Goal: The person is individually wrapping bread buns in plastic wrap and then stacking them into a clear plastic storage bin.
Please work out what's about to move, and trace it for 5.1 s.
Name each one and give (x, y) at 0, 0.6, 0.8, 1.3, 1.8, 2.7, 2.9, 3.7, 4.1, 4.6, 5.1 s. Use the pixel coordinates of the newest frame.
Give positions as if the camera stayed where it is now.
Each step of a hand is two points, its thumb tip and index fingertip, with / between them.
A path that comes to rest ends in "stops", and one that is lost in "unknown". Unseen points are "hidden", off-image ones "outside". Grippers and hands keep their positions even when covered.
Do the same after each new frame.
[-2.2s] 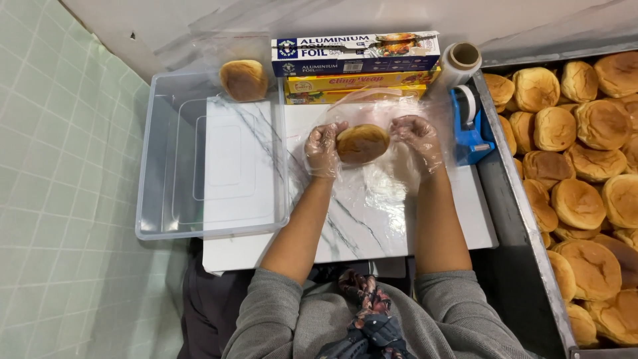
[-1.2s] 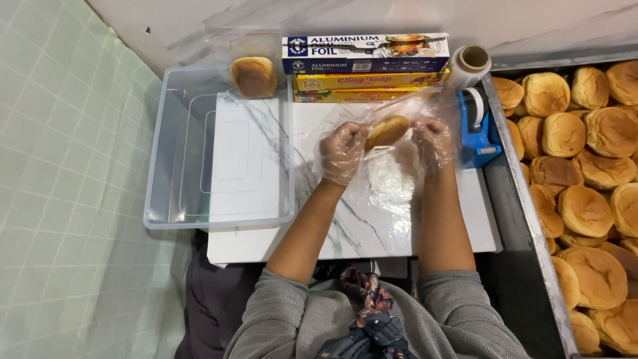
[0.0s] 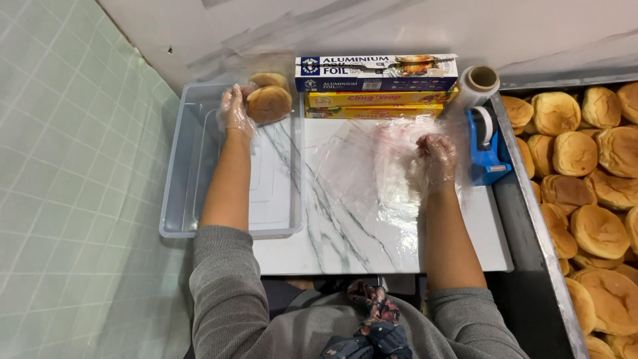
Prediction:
clear plastic bag: hidden hidden hidden hidden (411, 164) (405, 155) (400, 152) (394, 177) (393, 163) (395, 173) (391, 176)
left hand: (235, 83)/(243, 88) (269, 110)/(243, 86) (270, 106)/(249, 82) (267, 96)/(237, 77) (241, 65)/(199, 55) (352, 149)/(339, 131) (371, 150)/(351, 131) (375, 159)/(372, 157) (369, 151)/(345, 135) (373, 153)/(369, 149) (379, 155)/(373, 150)
right hand: (428, 135)/(434, 143) (432, 135)/(438, 144) (433, 135)/(438, 143) (437, 137)/(433, 141) (398, 142)/(403, 137) (414, 140)/(417, 141) (412, 145)/(428, 136) (406, 155)/(415, 151) (414, 142)/(428, 135) (414, 149)/(418, 147) (408, 165)/(398, 155)

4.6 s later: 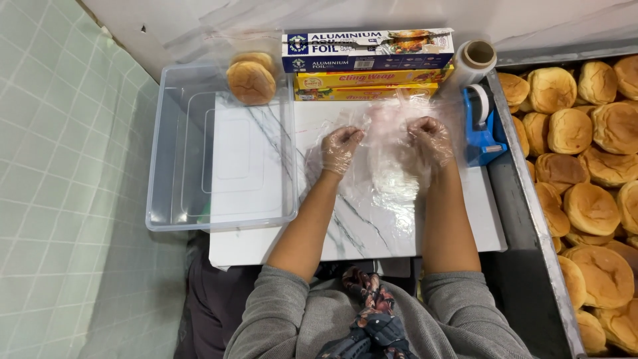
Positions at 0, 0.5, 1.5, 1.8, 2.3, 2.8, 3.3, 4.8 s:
clear plastic bag: (387, 152) (383, 154) (390, 135) (392, 137) (393, 137) (407, 115) (367, 151) (373, 139)
left hand: (364, 131)/(360, 128) (370, 133)/(364, 128) (349, 122)/(349, 126) (349, 120)/(348, 126) (349, 120)/(350, 116) (346, 120)/(338, 107) (325, 130)/(334, 105) (351, 149)/(367, 114)
right hand: (406, 126)/(410, 124) (401, 142)/(390, 132) (406, 130)/(396, 129) (408, 133)/(388, 126) (418, 139)/(388, 117) (417, 132)/(425, 92) (348, 176)/(336, 142) (335, 143)/(335, 119)

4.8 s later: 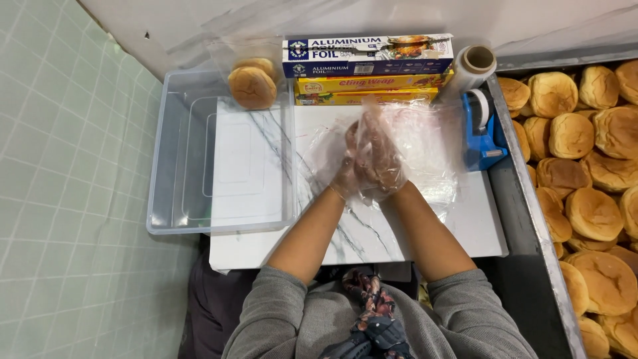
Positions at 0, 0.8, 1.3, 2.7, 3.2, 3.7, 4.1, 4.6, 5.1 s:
golden bread bun: (512, 94) (512, 94) (512, 94) (512, 94) (512, 94) (520, 89) (528, 88) (565, 55) (400, 158)
clear plastic bag: (375, 145) (357, 150) (352, 151) (337, 147) (338, 146) (339, 142) (339, 142) (335, 144) (335, 147)
left hand: (353, 154)/(369, 120) (345, 151)/(349, 109) (335, 143)/(345, 108) (312, 133)/(318, 115) (315, 132)/(321, 113) (316, 131)/(323, 112) (314, 130)/(322, 112) (303, 135)/(323, 111) (301, 135)/(323, 117)
right hand: (337, 148)/(337, 124) (359, 147)/(356, 123) (372, 147)/(368, 123) (557, 86)/(555, 71) (523, 93)/(535, 99) (509, 77)/(548, 98) (525, 79)/(549, 89) (541, 81)/(590, 51) (406, 161)/(404, 156)

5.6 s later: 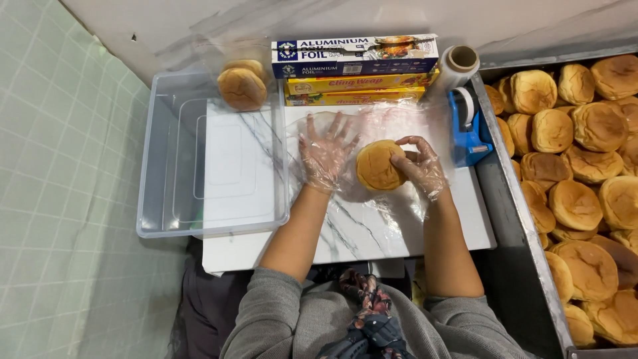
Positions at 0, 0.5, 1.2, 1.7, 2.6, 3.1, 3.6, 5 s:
golden bread bun: (381, 166) (381, 147) (382, 128) (373, 134) (357, 138) (359, 144) (340, 131) (363, 146)
clear plastic bag: (327, 147) (340, 139) (358, 139) (366, 139) (358, 140) (359, 143) (342, 126) (362, 142)
left hand: (298, 134)/(309, 114) (343, 157)/(313, 107) (354, 151)/(331, 110) (361, 153)/(349, 111) (366, 151)/(351, 113) (368, 158)/(358, 133) (332, 128)/(338, 119) (335, 123)/(342, 122)
right hand: (391, 157)/(399, 142) (391, 146)/(407, 133) (397, 128)/(404, 111) (393, 132)/(398, 118) (409, 134)/(380, 129) (385, 137)/(381, 136) (404, 124)/(424, 113) (396, 124)/(398, 121)

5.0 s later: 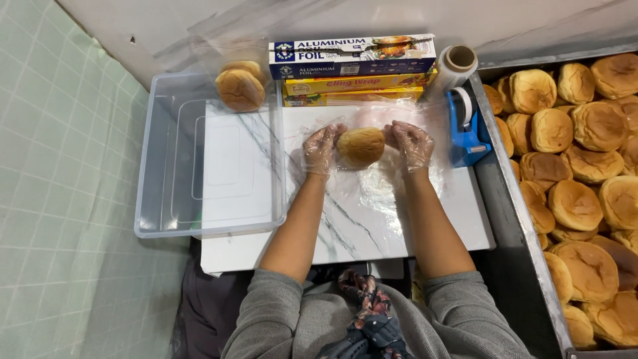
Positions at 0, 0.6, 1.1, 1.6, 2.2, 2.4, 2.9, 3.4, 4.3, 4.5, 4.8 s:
golden bread bun: (361, 147) (363, 146) (363, 146) (362, 140) (239, 96) (237, 93) (249, 106) (247, 105) (243, 101) stops
clear plastic bag: (361, 143) (363, 144) (363, 144) (363, 136) (239, 88) (237, 86) (249, 99) (247, 99) (242, 95) stops
left hand: (333, 124)/(341, 123) (333, 125)/(342, 125) (332, 123)/(340, 122) (345, 121)/(348, 122) (198, 65)/(209, 70) (194, 73)/(207, 73) (224, 77)/(222, 75) (210, 75)/(180, 74) (256, 115)/(203, 84) (260, 111)/(202, 75) (252, 104)/(187, 78)
right hand: (394, 125)/(396, 122) (383, 130)/(392, 124) (390, 124)/(396, 127) (399, 122)/(404, 124) (408, 124)/(410, 126) (410, 122)/(412, 122) (412, 124)/(412, 124) (412, 122)/(412, 123) (413, 120)/(410, 122) (411, 121)/(410, 121) (403, 123)/(404, 119)

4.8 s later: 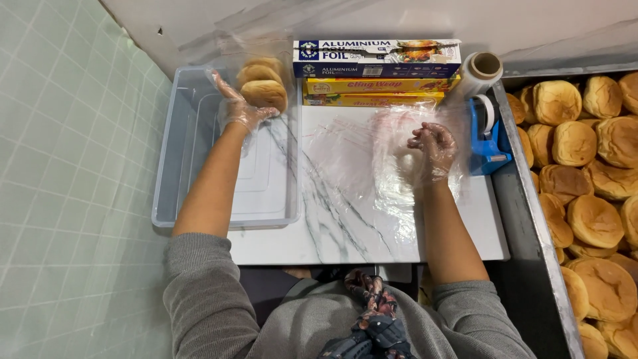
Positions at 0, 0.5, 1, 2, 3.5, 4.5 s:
left hand: (273, 102)/(212, 74) (246, 88)/(163, 102) (359, 143)/(333, 126) (356, 140)/(348, 124) (362, 137)/(376, 129) (362, 141)/(363, 143)
right hand: (423, 129)/(425, 126) (355, 161)/(358, 138) (368, 161)/(369, 150) (401, 135)/(406, 122) (432, 138)/(400, 117) (435, 138)/(414, 115)

